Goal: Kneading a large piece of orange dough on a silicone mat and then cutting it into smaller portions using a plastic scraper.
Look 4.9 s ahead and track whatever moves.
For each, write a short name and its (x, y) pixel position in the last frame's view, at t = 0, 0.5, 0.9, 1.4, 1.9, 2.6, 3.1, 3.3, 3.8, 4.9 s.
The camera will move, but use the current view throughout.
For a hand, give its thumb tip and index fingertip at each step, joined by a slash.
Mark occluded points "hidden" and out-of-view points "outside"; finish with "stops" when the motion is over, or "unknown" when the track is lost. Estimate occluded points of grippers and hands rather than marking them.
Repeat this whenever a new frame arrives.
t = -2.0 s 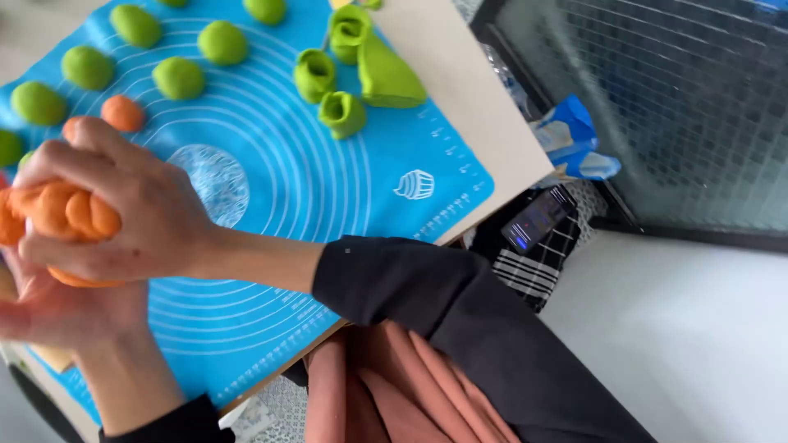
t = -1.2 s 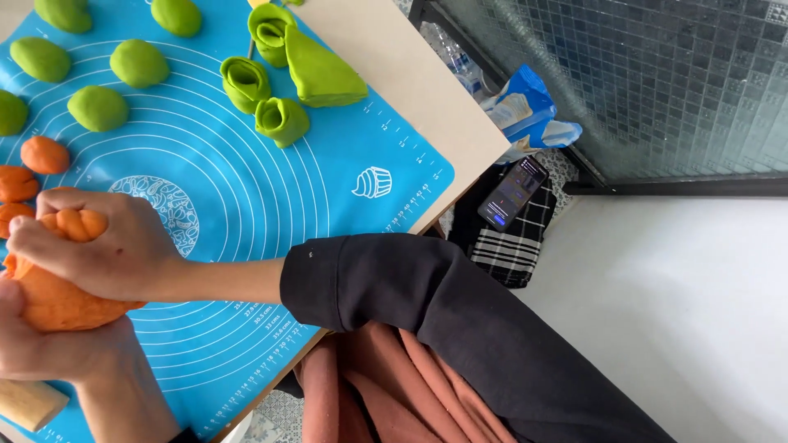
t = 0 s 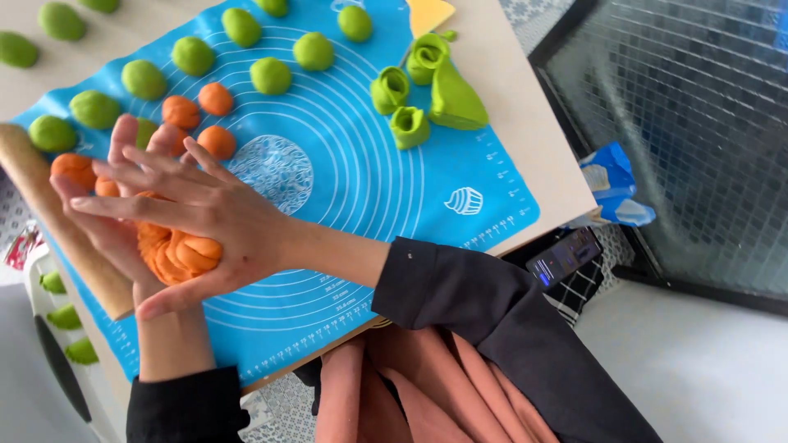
large lump of orange dough: (175, 246) (207, 233) (222, 190) (218, 183) (206, 171) (186, 169) (197, 188) (202, 202) (196, 243) (178, 221)
left hand: (58, 181)/(121, 134) (120, 220)/(157, 134) (263, 227)/(201, 158) (218, 232)/(164, 149) (249, 231)/(136, 142) (162, 186)/(175, 172) (213, 190)/(223, 124) (224, 195)/(231, 132) (224, 242)/(226, 195) (205, 229)/(193, 165)
right hand: (146, 315)/(92, 210) (172, 187)/(183, 201) (197, 116)/(248, 153) (196, 106)/(231, 131) (241, 200)/(225, 110) (200, 190)/(224, 160) (191, 226)/(183, 152) (194, 214)/(187, 192) (224, 219)/(243, 227) (190, 207)/(177, 186)

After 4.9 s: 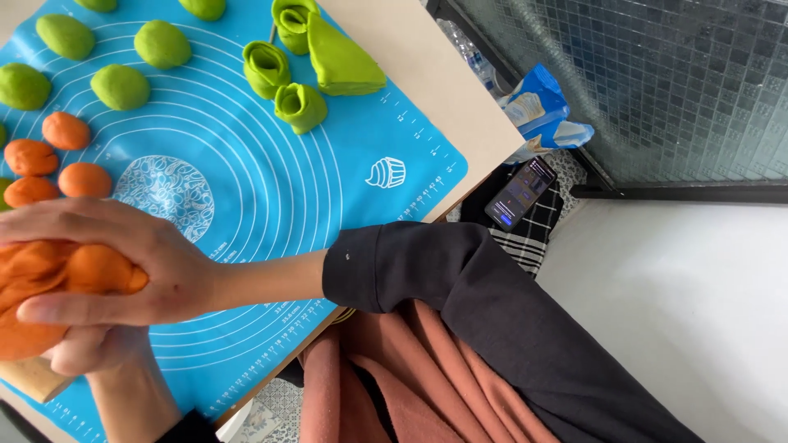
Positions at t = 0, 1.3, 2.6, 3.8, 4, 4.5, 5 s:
large lump of orange dough: (55, 285) (73, 275) (167, 348) (201, 261) (208, 258) (105, 289) (101, 232)
left hand: (100, 281)/(50, 216) (22, 286)/outside outside/(22, 206) (240, 260)/(221, 232) (240, 257)/(223, 229) (139, 279)/(107, 229) (43, 273)/(143, 223)
right hand: (61, 267)/(36, 246) (54, 252)/(76, 239) (126, 384)/(133, 332) (86, 257)/(161, 270) (86, 225)/(161, 253) (129, 378)/outside (97, 293)/(17, 202)

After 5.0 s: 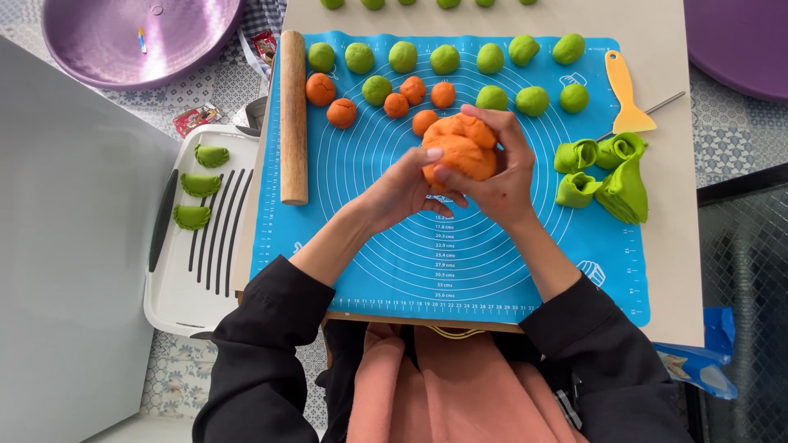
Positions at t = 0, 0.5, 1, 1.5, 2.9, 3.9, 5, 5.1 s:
large lump of orange dough: (459, 151) (478, 174) (441, 202) (429, 199) (402, 178) (429, 191) stops
yellow plastic scraper: (625, 97) (625, 97) (625, 97) (625, 97) (625, 97) (624, 90) (405, 149) (417, 157)
left hand: (437, 145)/(470, 165) (484, 209)/(476, 177) (434, 151)/(456, 163) (429, 155)/(433, 170) (373, 111)/(405, 130) (453, 170)/(446, 177) (415, 148)/(415, 164) (426, 156)/(423, 168)
right hand: (433, 175)/(469, 111) (478, 160)/(499, 168) (390, 217)/(415, 183) (416, 212)/(422, 216) (387, 204)/(387, 164) (606, 112)/(637, 103) (422, 211)/(434, 165) (425, 210)/(436, 169)

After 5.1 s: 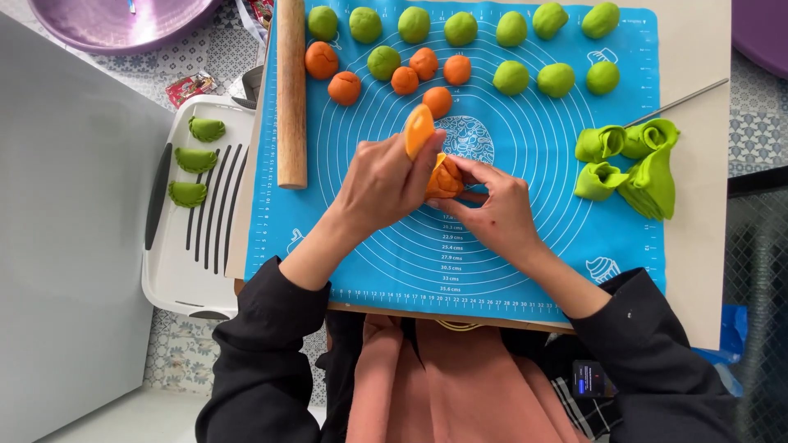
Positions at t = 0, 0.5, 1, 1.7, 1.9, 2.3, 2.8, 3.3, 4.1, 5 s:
large lump of orange dough: (437, 178) (415, 158) (416, 163) (428, 174) (428, 174) (426, 171) (440, 177) (419, 166) (414, 163) (426, 169)
yellow plastic scraper: (426, 145) (472, 166) (452, 146) (422, 170) (416, 172) (436, 177) (435, 167) (424, 190) (438, 179) (427, 182)
left hand: (436, 144)/(432, 156) (473, 166)/(469, 151) (465, 157)/(455, 158) (395, 126)/(420, 150) (388, 137)/(413, 156) (440, 157)/(446, 162) (428, 130)/(436, 148) (406, 164)/(420, 182) (457, 164)/(456, 166) (397, 152)/(421, 164)
right hand: (432, 200)/(445, 155) (441, 198)/(448, 164) (437, 206)/(447, 174) (432, 195)/(445, 160) (436, 194)/(446, 161) (438, 191)/(442, 164) (449, 196)/(449, 169) (463, 198)/(468, 177) (456, 200)/(463, 173) (528, 131)/(500, 134)

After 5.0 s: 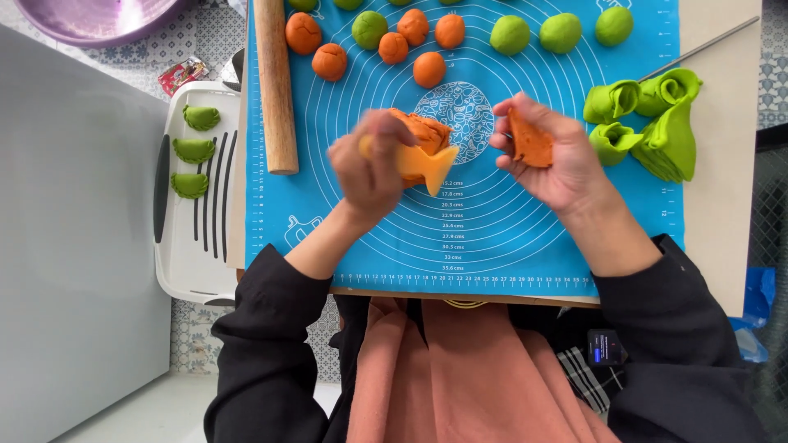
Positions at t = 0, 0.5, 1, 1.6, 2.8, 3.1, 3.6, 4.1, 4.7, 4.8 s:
yellow plastic scraper: (412, 160) (372, 133) (366, 130) (365, 146) (420, 153) (434, 159) (361, 110) (418, 155) (458, 161) (443, 145)
small piece of orange dough: (531, 139) (550, 145) (541, 109) (548, 120) (506, 95) stops
left hand: (380, 129)/(409, 140) (302, 89)/(352, 105) (288, 83)/(342, 104) (298, 98)/(345, 121) (434, 136)/(436, 147) (456, 141)/(454, 140) (320, 47)/(366, 97) (425, 136)/(432, 139) (475, 140)/(472, 133) (469, 126)/(465, 123)
right hand: (527, 94)/(497, 100) (576, 71)/(549, 152) (565, 72)/(509, 92) (568, 86)/(529, 112) (434, 171)/(451, 116) (438, 161)/(449, 113) (451, 160)/(449, 117) (438, 158)/(446, 118) (447, 150)/(446, 129) (448, 152)/(446, 129)

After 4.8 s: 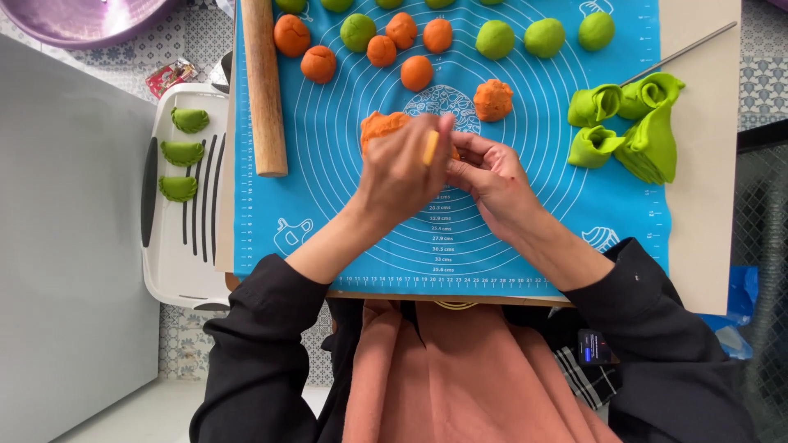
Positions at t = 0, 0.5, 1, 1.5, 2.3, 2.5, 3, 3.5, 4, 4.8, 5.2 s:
large lump of orange dough: (394, 138) (414, 155) (409, 153) (420, 149) (413, 156) (406, 147) stops
yellow plastic scraper: (430, 149) (386, 141) (383, 147) (415, 147) (395, 141) (370, 166) (404, 172) (417, 165) (386, 171) (436, 165) (394, 150)
small piece of orange dough: hidden hidden hidden hidden hidden hidden hidden hidden (453, 182) (462, 189) (482, 170)
left hand: (455, 130)/(451, 127) (352, 91)/(389, 131) (335, 124)/(375, 152) (409, 133)/(419, 152) (358, 116)/(390, 138) (319, 133)/(363, 162) (399, 147)/(414, 169) (425, 144)/(432, 158) (353, 142)/(387, 165) (455, 153)/(453, 157) (375, 91)/(397, 129)
right hand: (436, 155)/(433, 133) (420, 157)/(432, 130) (423, 146)/(436, 127) (434, 142)/(433, 125) (448, 160)/(443, 142) (455, 164)/(456, 147) (452, 162)/(453, 146) (452, 171)/(454, 155) (463, 187)/(459, 168) (466, 192)/(458, 180) (497, 146)/(475, 145)

